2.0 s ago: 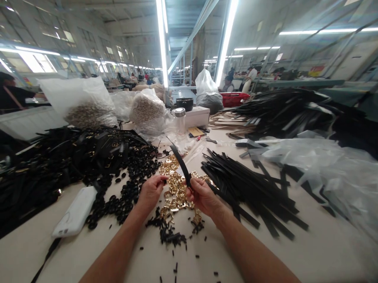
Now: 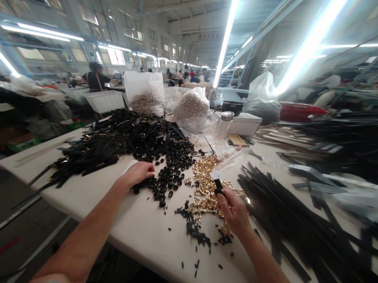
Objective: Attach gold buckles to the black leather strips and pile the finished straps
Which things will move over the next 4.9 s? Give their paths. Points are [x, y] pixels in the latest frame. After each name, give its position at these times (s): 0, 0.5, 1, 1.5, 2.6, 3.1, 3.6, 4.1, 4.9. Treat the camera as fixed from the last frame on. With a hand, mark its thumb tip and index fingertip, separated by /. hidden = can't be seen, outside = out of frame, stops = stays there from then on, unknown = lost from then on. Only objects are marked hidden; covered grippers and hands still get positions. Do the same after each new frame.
black leather strap with gold buckle: [219, 187] [214, 188] [215, 190] [211, 192] [207, 191] [201, 188] [202, 180] [202, 179] [194, 186]
small black keeper loop: hidden [165, 173] [200, 179] [202, 184] [203, 185] [208, 194] stops
left hand: [151, 173]/[153, 174] [166, 173]/[167, 173] [202, 182]/[199, 178] [207, 187]/[198, 188] [203, 184]/[202, 182] [194, 174]/[195, 174] [211, 190]/[210, 187] [211, 188]/[211, 187] [213, 197]/[210, 198]
right hand: [219, 194]/[219, 202] [216, 196]/[216, 204] [215, 199]/[216, 206] [211, 202]/[212, 207] [208, 205]/[204, 207] [212, 198]/[211, 207] [213, 197]/[210, 200] [213, 197]/[207, 198] [209, 198]/[210, 202]

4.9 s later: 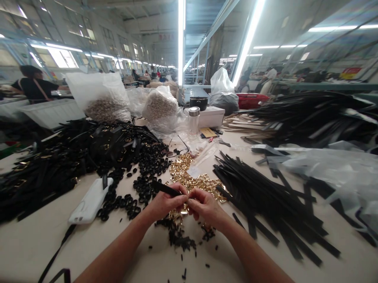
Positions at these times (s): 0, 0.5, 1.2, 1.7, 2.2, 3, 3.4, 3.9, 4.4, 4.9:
black leather strap with gold buckle: [169, 190] [173, 187] [176, 181] [160, 173] hidden hidden hidden hidden hidden hidden
small black keeper loop: [187, 193] [187, 194] [188, 191] [172, 176] hidden hidden hidden hidden hidden hidden
black leather strip: hidden hidden hidden hidden hidden hidden [223, 191] [211, 187] [194, 196] [194, 193]
left hand: [189, 197]/[187, 198] [186, 190]/[182, 192] [189, 189]/[188, 188] [160, 169]/[163, 170] [54, 150]/[54, 150] [168, 176]/[167, 168] [173, 179]/[174, 174] [184, 190]/[184, 183] [184, 190]/[182, 188] [181, 188]/[180, 183]
right hand: [185, 199]/[188, 202] [190, 197]/[194, 199] [188, 194]/[191, 197] [200, 186]/[199, 183] [198, 188]/[198, 186] [225, 180]/[226, 178] [223, 190]/[226, 193] [209, 189]/[208, 189] [192, 200]/[193, 193] [198, 195]/[198, 191]

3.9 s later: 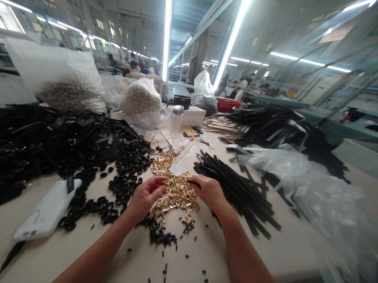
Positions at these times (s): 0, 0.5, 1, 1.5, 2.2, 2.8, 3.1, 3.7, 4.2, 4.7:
black leather strip: [193, 182] [177, 193] [177, 189] [185, 182] [175, 189] [175, 192] [176, 191] [178, 193] stops
left hand: [167, 188]/[168, 180] [168, 187]/[165, 186] [164, 185]/[163, 181] [171, 192]/[167, 192] [166, 185]/[166, 183] [168, 186]/[167, 182] [168, 186]/[167, 183] [169, 188]/[169, 183] [174, 197]/[176, 196] [168, 196]/[170, 196]
right hand: [191, 185]/[189, 185] [174, 197]/[176, 190] [182, 191]/[181, 188] [187, 179]/[178, 178] [185, 187]/[177, 179] [173, 194]/[172, 186] [173, 194]/[173, 188] [173, 196]/[174, 194] stops

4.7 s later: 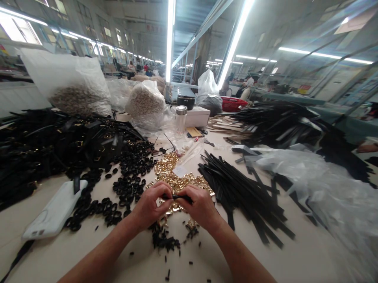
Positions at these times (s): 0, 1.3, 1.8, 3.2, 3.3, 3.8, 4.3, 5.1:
left hand: [171, 199]/[172, 199] [170, 191]/[169, 189] [174, 194]/[173, 190] [173, 192]/[172, 184] [173, 193]/[172, 184] [176, 197]/[176, 192] [171, 197]/[174, 197] [144, 182]/[144, 181]
right hand: [177, 198]/[179, 199] [178, 203]/[176, 203] [179, 207]/[183, 205] [175, 198]/[174, 194] [175, 197]/[175, 195] [178, 197]/[179, 199] [177, 198]/[176, 197] [181, 193]/[181, 194]

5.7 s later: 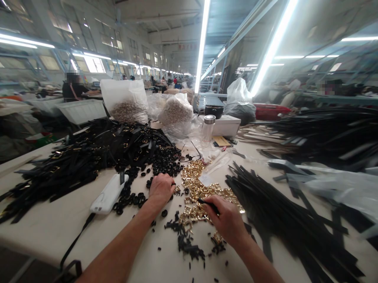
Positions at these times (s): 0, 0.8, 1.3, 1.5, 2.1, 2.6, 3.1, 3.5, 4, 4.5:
black leather strip: [210, 205] [211, 204] [212, 204] [212, 202] [210, 204] [208, 205] [203, 201] [202, 201] [210, 202] [211, 205]
gold buckle: hidden [180, 183] [202, 202] [200, 197] [201, 202] [201, 202] [204, 203] [205, 203] [202, 201] [202, 205]
left hand: [174, 186]/[174, 186] [182, 185]/[181, 187] [204, 208]/[200, 205] [201, 200]/[196, 197] [201, 205]/[197, 202] [201, 204]/[197, 202] [202, 204]/[197, 197] [202, 204]/[198, 199] [202, 204]/[199, 198] [199, 206]/[202, 202]

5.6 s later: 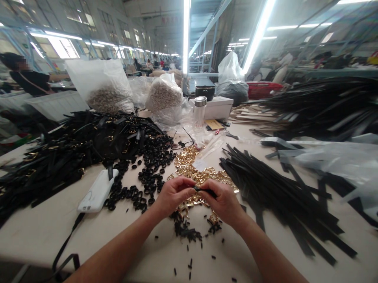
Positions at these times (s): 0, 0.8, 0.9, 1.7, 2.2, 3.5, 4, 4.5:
right hand: [198, 192]/[200, 194] [200, 194]/[195, 176] [200, 194]/[195, 177] [198, 193]/[199, 192] [197, 193]/[197, 190] [198, 194]/[197, 191] [198, 195]/[197, 191] [196, 195]/[195, 187]

